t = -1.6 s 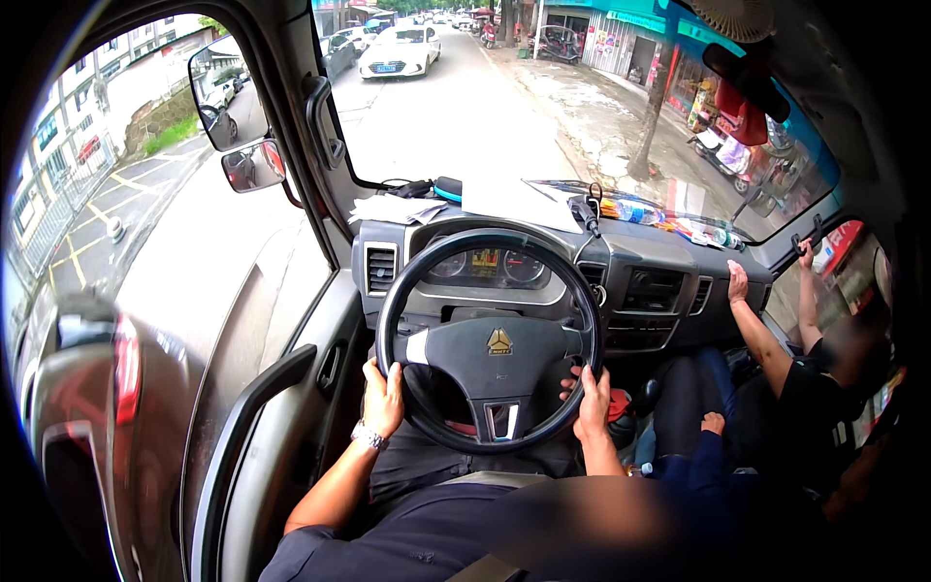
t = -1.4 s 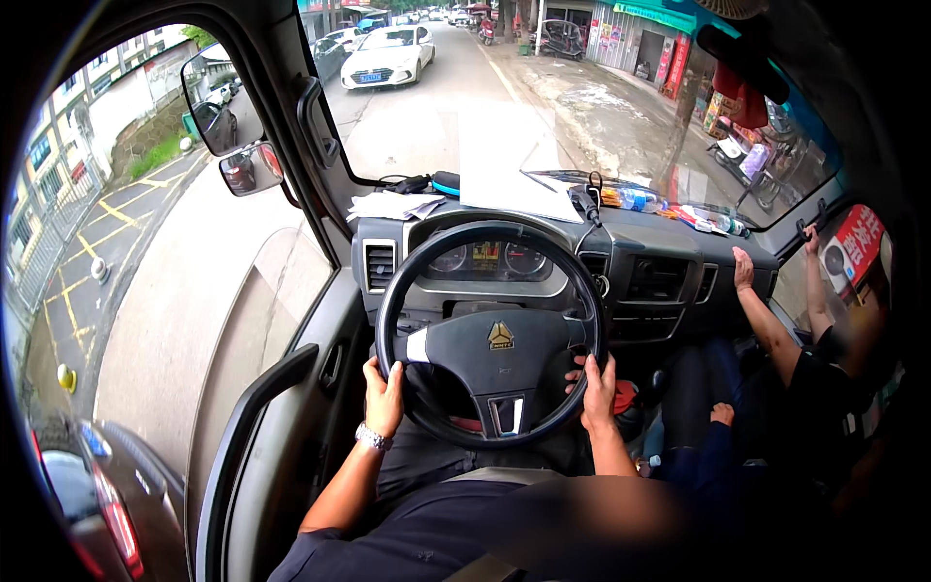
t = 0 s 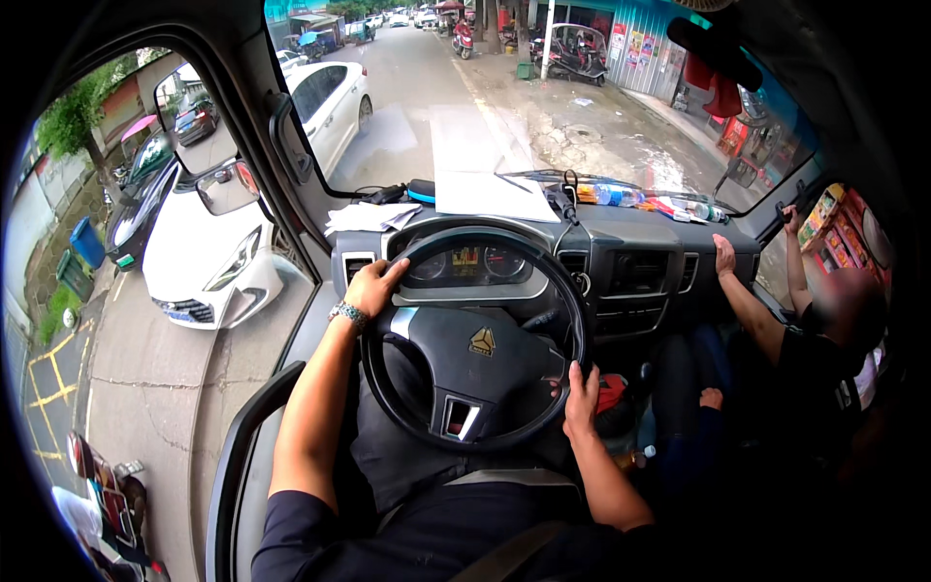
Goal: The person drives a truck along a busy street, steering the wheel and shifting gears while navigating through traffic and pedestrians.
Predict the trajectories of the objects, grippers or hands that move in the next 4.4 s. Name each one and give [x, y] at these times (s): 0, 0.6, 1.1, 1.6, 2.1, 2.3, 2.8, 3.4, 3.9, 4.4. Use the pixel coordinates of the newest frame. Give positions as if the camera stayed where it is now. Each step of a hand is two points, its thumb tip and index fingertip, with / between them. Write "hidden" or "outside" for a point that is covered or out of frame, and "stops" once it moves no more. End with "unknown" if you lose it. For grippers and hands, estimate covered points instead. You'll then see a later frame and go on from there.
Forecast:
black steering wheel: [477, 339] [466, 343] [461, 339] [458, 341] [446, 347] [442, 349] [436, 351] stops
gear lever with black knob: [646, 374] hidden hidden hidden hidden [598, 374] [620, 404] [594, 442] [593, 432] [592, 430]
left hand: [406, 261]/[395, 280] [363, 336]/[364, 344] [382, 400]/[380, 401] [360, 333]/[344, 324] [368, 303]/[353, 292] [365, 303]/[351, 292] [358, 309]/[344, 293] [354, 308]/[339, 293] stops
right hand: [575, 362]/[574, 359] [560, 385]/[561, 381] [569, 371]/[573, 365] [567, 367]/[573, 363] [557, 373]/[560, 369] [578, 375]/[594, 366] [593, 417]/[611, 404] [582, 428]/[596, 428] [590, 407]/[596, 410] [590, 407]/[594, 410]

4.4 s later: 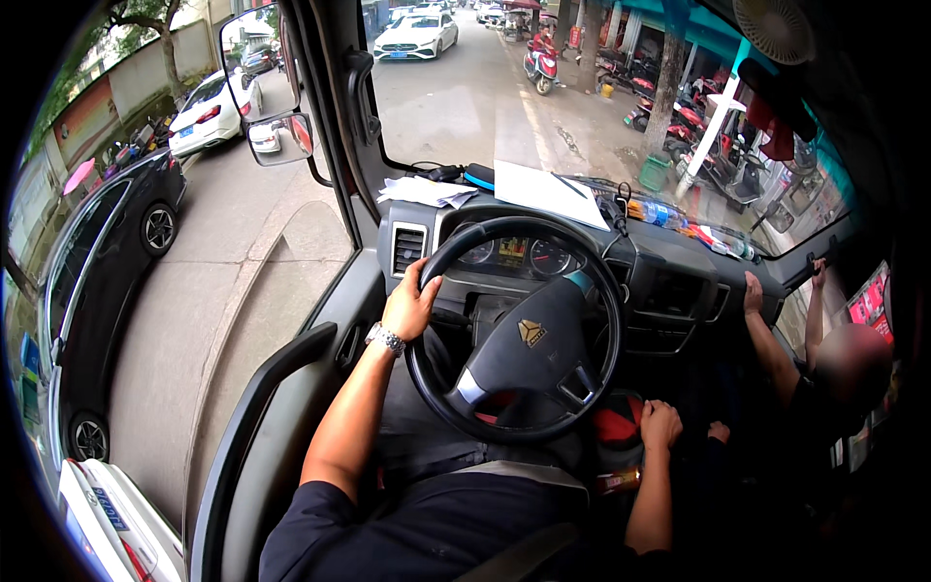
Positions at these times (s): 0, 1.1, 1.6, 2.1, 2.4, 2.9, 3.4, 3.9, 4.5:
left hand: [438, 280]/[425, 263] [444, 288]/[428, 270] [447, 295]/[429, 275] [440, 329]/[421, 309] [440, 360]/[416, 341] [473, 404]/[444, 385] [435, 374]/[420, 358] [433, 380]/[426, 366] [432, 386]/[426, 373]
right hand: [650, 402]/[652, 406] [656, 394]/[658, 398] [661, 393]/[663, 396] [662, 392]/[664, 394] [657, 391]/[662, 388] [626, 356]/[621, 349] [626, 311]/[623, 306] [604, 277]/[611, 269] [574, 258]/[584, 248]

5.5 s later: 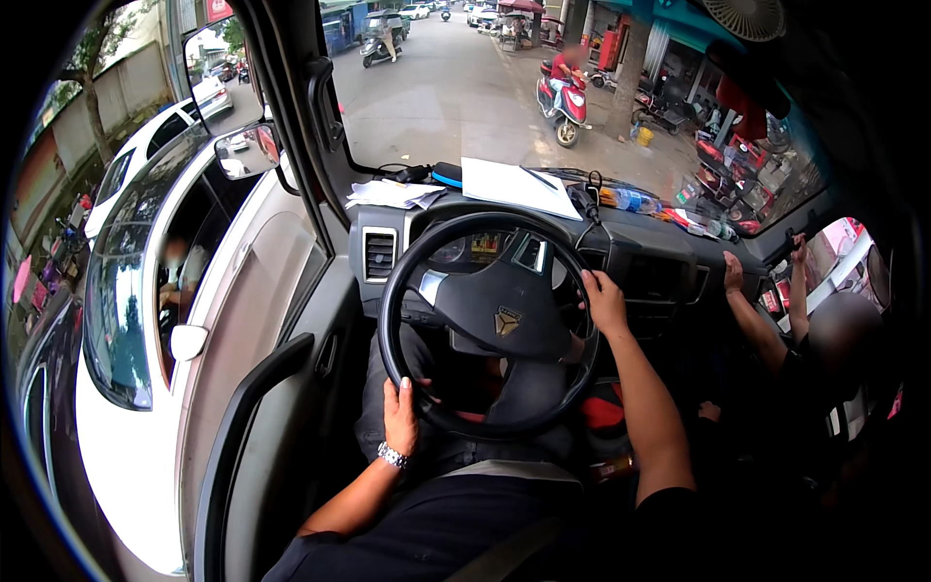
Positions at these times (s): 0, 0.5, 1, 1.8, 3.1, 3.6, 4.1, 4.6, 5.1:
black steering wheel: [490, 323] [486, 325] [503, 324] [486, 336] [481, 344] [494, 341] [494, 340] [501, 332] [482, 343]
left hand: [404, 379]/[411, 377] [404, 380]/[413, 381] [420, 381]/[430, 383] [378, 299]/[380, 295] [395, 304]/[396, 307] [400, 303]/[402, 309] [464, 257]/[430, 252] [494, 240]/[455, 239] [467, 245]/[432, 239]
right hand: [585, 272]/[583, 278] [600, 317]/[586, 324] [603, 369]/[589, 376] [571, 369]/[572, 365] [582, 381]/[580, 376] [584, 381]/[583, 377] [606, 331]/[605, 326] [597, 339]/[596, 339] [571, 348]/[576, 347]

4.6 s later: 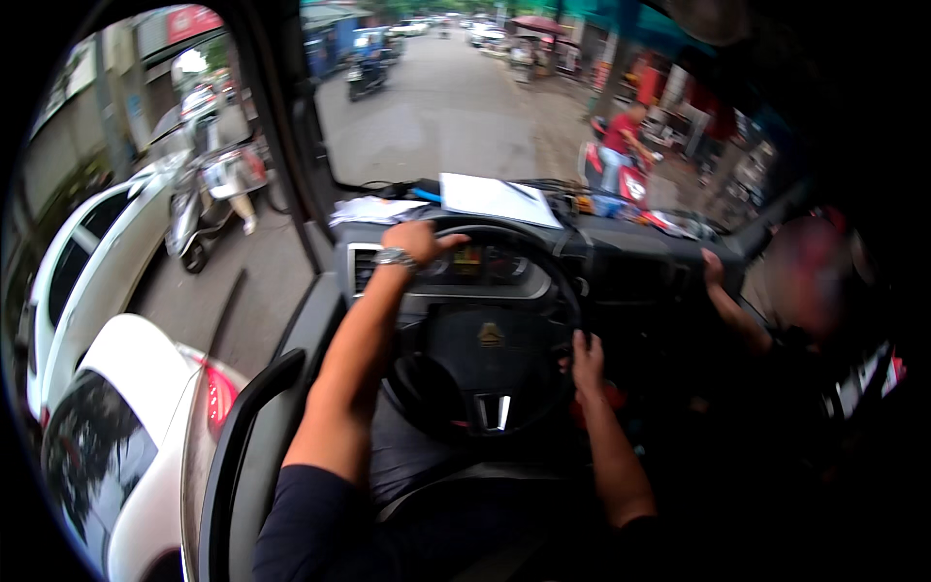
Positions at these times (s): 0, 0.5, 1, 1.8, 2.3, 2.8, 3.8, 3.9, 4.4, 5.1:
black steering wheel: [482, 332] [463, 344] [449, 351] [434, 355] [451, 354] [444, 351] [456, 365] [460, 358] [468, 358] [467, 353]
left hand: [468, 238]/[428, 241] [441, 245]/[405, 243] [431, 250]/[395, 247] [419, 257]/[380, 258] [441, 255]/[408, 258] [350, 375]/[349, 381] [385, 436]/[376, 437] [384, 425]/[379, 427] [389, 416]/[388, 415] [379, 399]/[380, 401]
right hand: [580, 331]/[578, 332] [555, 341]/[559, 342] [543, 351]/[549, 353] [533, 355]/[530, 359] [561, 356]/[556, 359] [547, 372]/[549, 366] [453, 252]/[460, 250] [502, 255]/[512, 245] [560, 298]/[557, 309] [580, 385]/[572, 389]

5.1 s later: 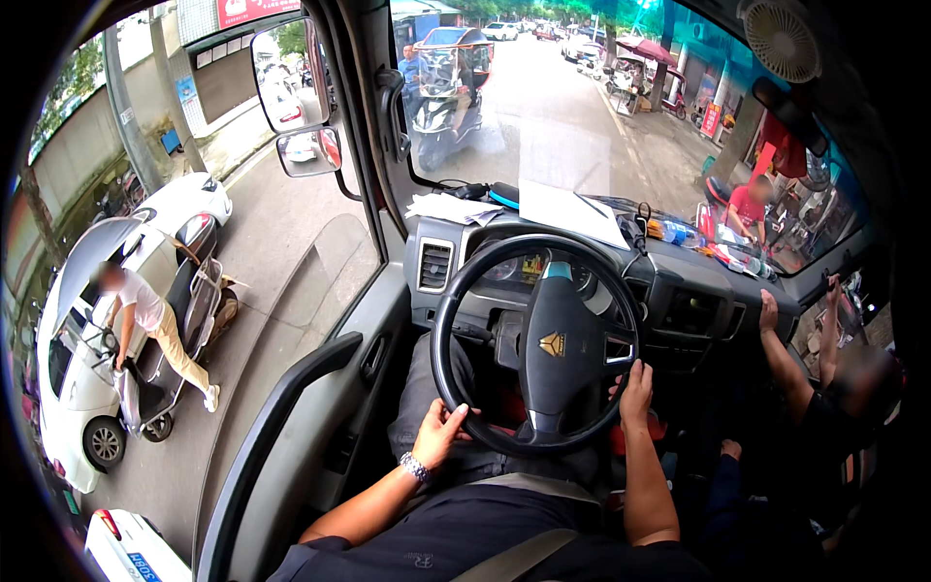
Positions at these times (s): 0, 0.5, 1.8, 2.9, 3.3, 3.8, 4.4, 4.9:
black steering wheel: [537, 343] [543, 334] [556, 335] [552, 331] [543, 328] [535, 321] [512, 315] [517, 313]
left hand: [465, 405]/[462, 403] [458, 391]/[463, 389] [489, 391]/[488, 394] [476, 323]/[459, 317] [499, 246]/[480, 249] [550, 227]/[528, 224] [557, 242]/[543, 224] [571, 248]/[557, 226]
right hand: [639, 359]/[631, 361] [634, 335]/[633, 340] [647, 279]/[647, 282] [612, 414]/[606, 413] [647, 291]/[655, 281] [624, 311]/[628, 313] [587, 339]/[596, 340] [574, 355]/[591, 360]

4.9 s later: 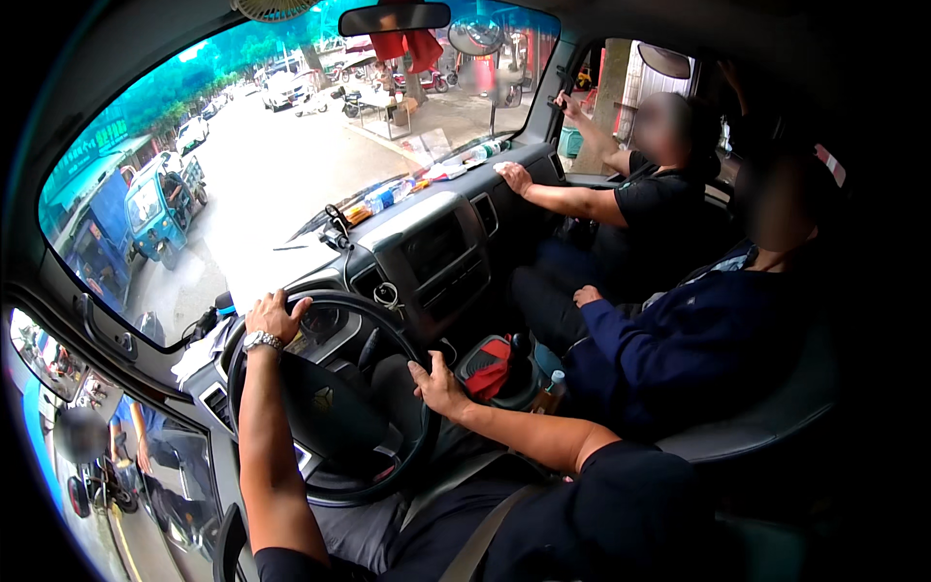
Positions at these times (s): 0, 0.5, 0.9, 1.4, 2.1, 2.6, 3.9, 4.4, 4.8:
black steering wheel: [333, 396] [332, 396] [339, 400] [344, 402] [351, 410] [350, 416] [350, 418] [340, 416] [323, 412]
left hand: [308, 300]/[282, 299] [309, 303]/[282, 302] [312, 306]/[285, 301] [313, 313]/[287, 306] [307, 324]/[282, 323] [281, 352]/[268, 357] [332, 491]/[311, 495] [309, 489]/[291, 489] [286, 471]/[267, 473]
right hand: [409, 364]/[426, 353] [408, 366]/[423, 356] [418, 358]/[425, 350] [423, 357]/[428, 353] [426, 355]/[430, 352] [450, 395]/[452, 383] [412, 338]/[414, 330] [427, 347]/[431, 341] [425, 397]/[428, 383]

